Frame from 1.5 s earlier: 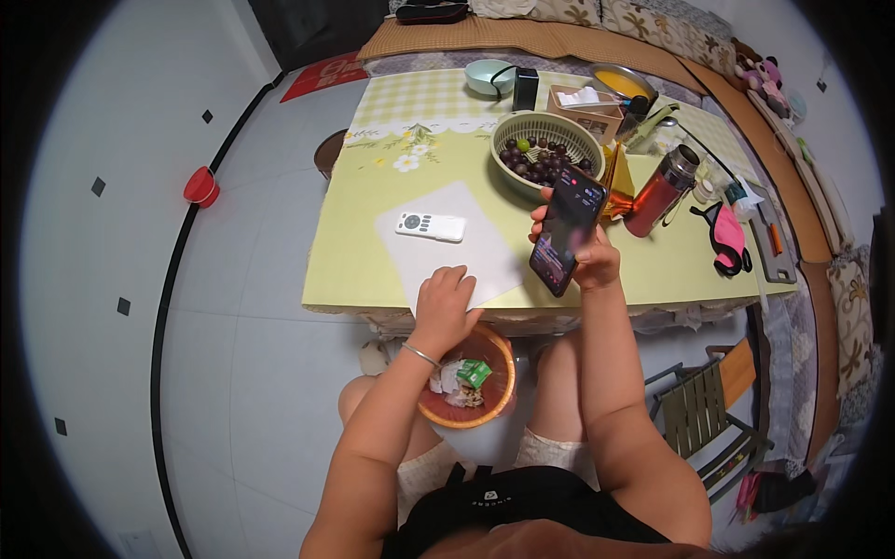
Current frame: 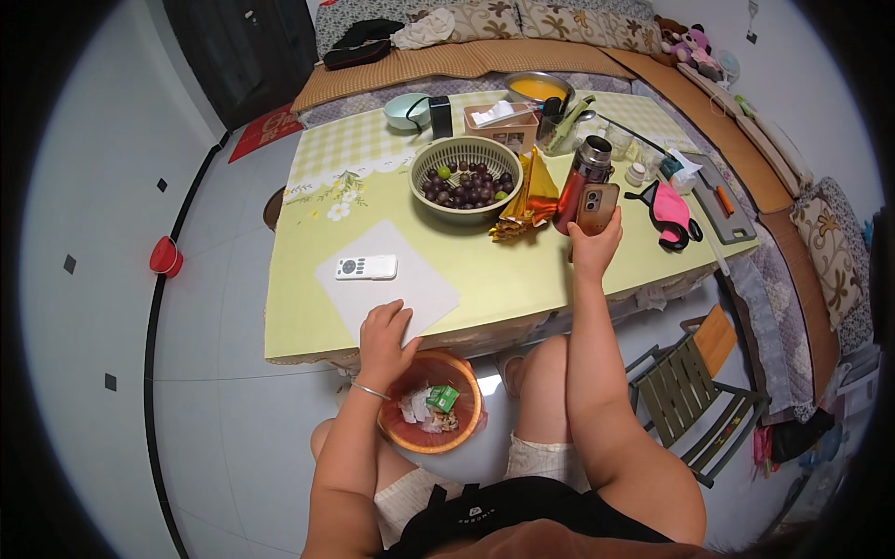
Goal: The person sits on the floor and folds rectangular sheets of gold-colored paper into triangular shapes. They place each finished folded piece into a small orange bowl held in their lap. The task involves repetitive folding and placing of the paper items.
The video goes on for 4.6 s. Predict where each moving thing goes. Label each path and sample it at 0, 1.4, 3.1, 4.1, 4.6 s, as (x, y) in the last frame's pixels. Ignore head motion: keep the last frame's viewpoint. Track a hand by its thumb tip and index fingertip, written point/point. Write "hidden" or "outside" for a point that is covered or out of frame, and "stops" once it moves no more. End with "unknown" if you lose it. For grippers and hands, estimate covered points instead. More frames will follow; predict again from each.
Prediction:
white remote control: (366, 267) (369, 270) (440, 236) stops
gold foil sheet with white back: hidden hidden (405, 299) (384, 290) (383, 290)
left hand: (417, 341)/(409, 313) (407, 347)/(401, 329) (384, 325)/(381, 325) (351, 322)/(345, 329) (351, 317)/(345, 329)
right hand: (571, 225)/(618, 206) (400, 289)/(396, 254) (431, 280)/(428, 279) (426, 265)/(429, 264) (420, 263)/(430, 263)

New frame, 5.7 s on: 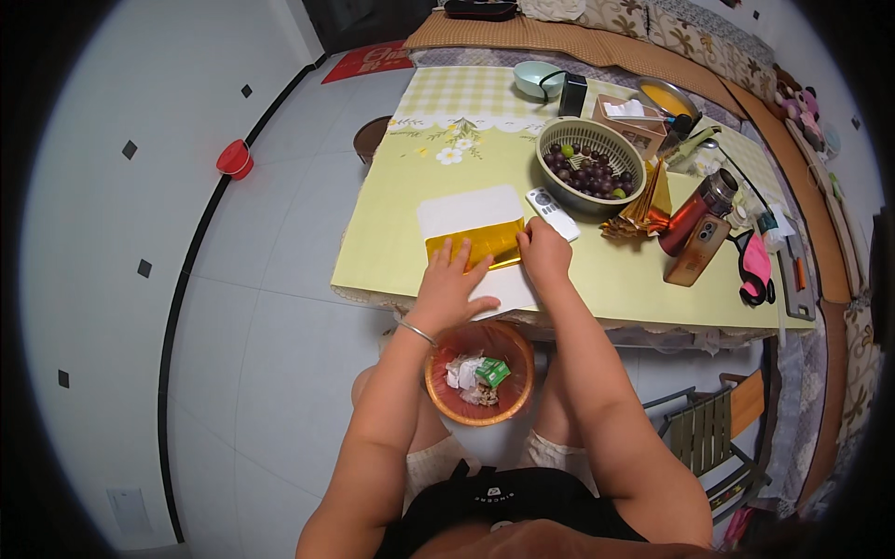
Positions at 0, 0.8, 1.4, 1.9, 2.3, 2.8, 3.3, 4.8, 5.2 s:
gold foil sheet with white back: (477, 247) (477, 249) (476, 250) (473, 250) (478, 254) (480, 259) (483, 266) (490, 278) (490, 278)
left hand: (490, 294)/(486, 254) (466, 307)/(438, 256) (432, 257)/(424, 239) (427, 248)/(423, 241) (426, 254)/(428, 252) (432, 256)/(432, 265) (436, 267)/(429, 274) (443, 287)/(430, 289) (444, 287)/(439, 279)
right hand: (520, 235)/(530, 234) (497, 277)/(520, 233) (510, 248)/(511, 238) (513, 247)/(517, 228) (525, 235)/(519, 231) (528, 235)/(527, 243) (531, 244)/(532, 254) (537, 271)/(544, 272) (538, 271)/(544, 272)

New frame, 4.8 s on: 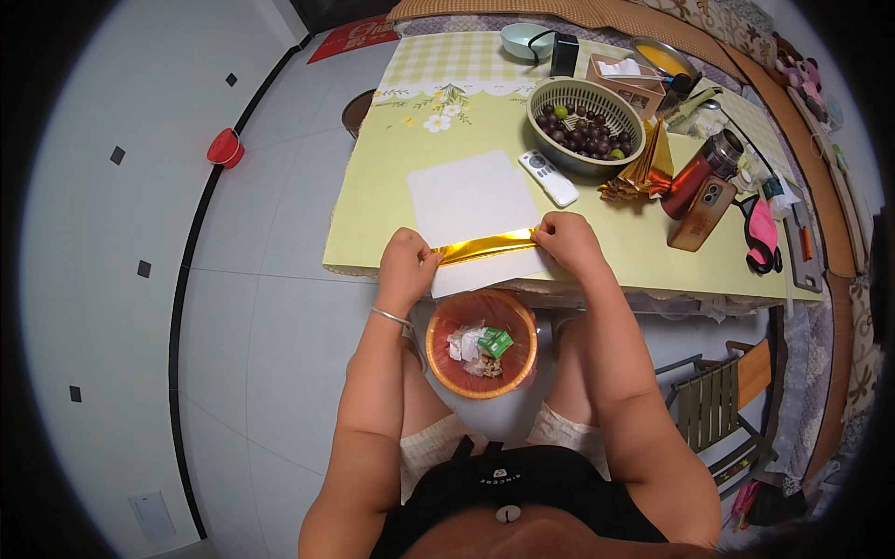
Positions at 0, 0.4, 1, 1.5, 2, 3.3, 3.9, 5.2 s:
left hand: (437, 258)/(424, 262) (438, 258)/(432, 250) (462, 260)/(482, 248) (500, 287)/(486, 238) (506, 301)/(461, 242) (495, 264)/(481, 250) (496, 256)/(488, 241) (433, 246)/(443, 232)
right hand: (535, 237)/(542, 238) (536, 238)/(542, 238) (486, 292)/(486, 237) (501, 314)/(487, 243) (510, 304)/(502, 234) (547, 216)/(546, 202) (530, 239)/(525, 212) (532, 234)/(524, 181)

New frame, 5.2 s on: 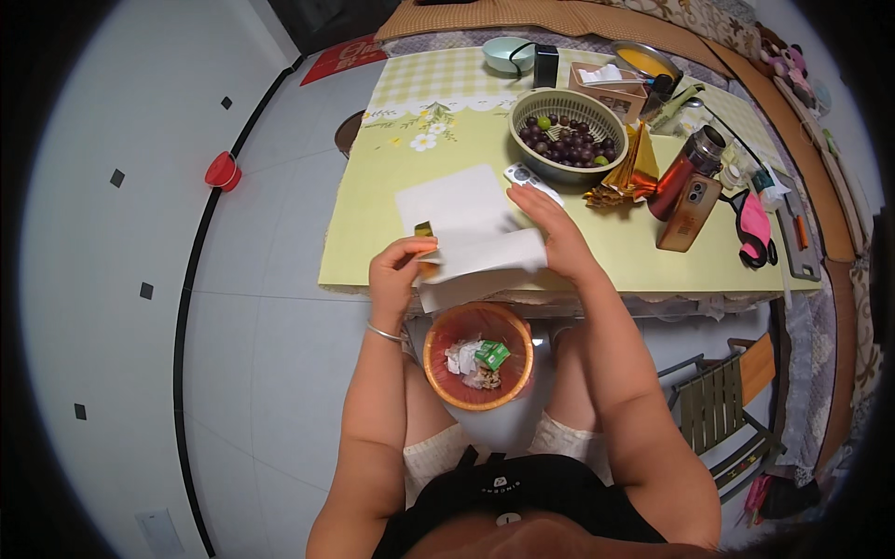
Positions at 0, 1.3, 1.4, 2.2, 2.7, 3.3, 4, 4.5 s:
gold foil sheet with white back: (480, 252) (460, 243) (460, 242) (465, 252) (466, 252) (461, 248) stops
left hand: (423, 263)/(433, 248) (470, 296)/(467, 257) (457, 297)/(460, 271) (444, 278)/(442, 272) (437, 258)/(427, 262) (493, 283)/(478, 243) unknown
right hand: (519, 246)/(507, 195) (500, 266)/(478, 248) (506, 271)/(482, 256) (492, 260)/(499, 259) (495, 234)/(506, 230) (492, 230)/(501, 225) (494, 222)/(503, 222) (499, 221)/(504, 205)

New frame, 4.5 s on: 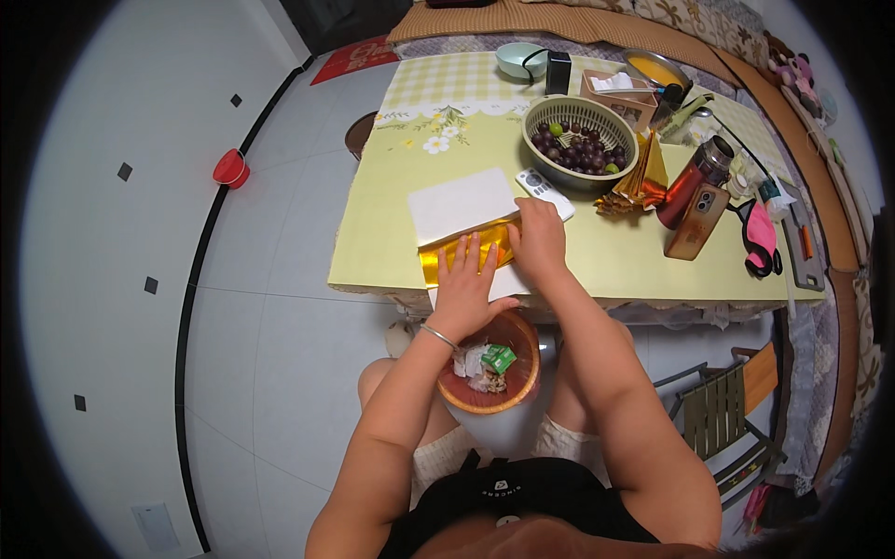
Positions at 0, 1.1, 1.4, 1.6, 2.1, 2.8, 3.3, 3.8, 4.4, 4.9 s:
left hand: (515, 300)/(492, 246) (472, 292)/(439, 245) (458, 280)/(438, 241) (452, 282)/(455, 260) (442, 279)/(446, 259) (459, 275)/(464, 256) (493, 289)/(486, 256) (500, 304)/(494, 278) (519, 300)/(512, 281) (505, 287)/(502, 280)
right hand: (510, 226)/(515, 210) (493, 284)/(508, 231) (503, 282)/(512, 235) (508, 279)/(511, 235) (509, 278)/(511, 240) (513, 274)/(512, 250) (522, 263)/(511, 244) (524, 265)/(516, 263) (535, 268)/(516, 264) (544, 273)/(524, 262)

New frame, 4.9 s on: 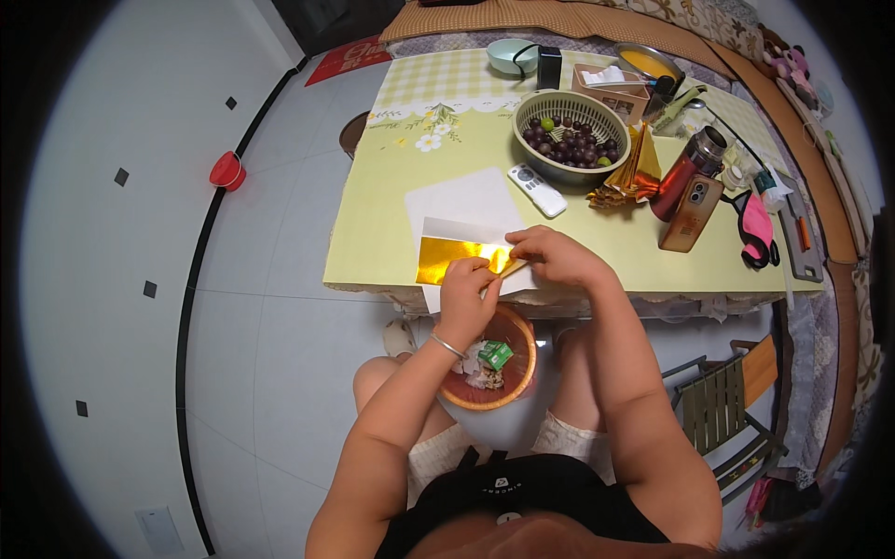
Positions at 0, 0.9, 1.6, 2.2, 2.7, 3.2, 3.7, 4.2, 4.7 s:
gold foil sheet with white back: (468, 254) (462, 245) (456, 245) (455, 255) (451, 257) (457, 261) (457, 254) stops
left hand: (498, 282)/(495, 276) (473, 269)/(463, 275) (463, 273)/(457, 273) (412, 285)/(423, 265) (423, 289)/(426, 275) (436, 289)/(440, 276) (434, 274)/(429, 267) (439, 259)/(426, 262) (438, 259)/(426, 261)
right hand: (538, 268)/(517, 257) (509, 251)/(517, 249) (470, 311)/(477, 256) (494, 299)/(472, 275) (491, 280)/(479, 273) (489, 262)/(484, 258) (467, 281)/(477, 273) (467, 270)/(474, 266) (462, 268)/(452, 253)

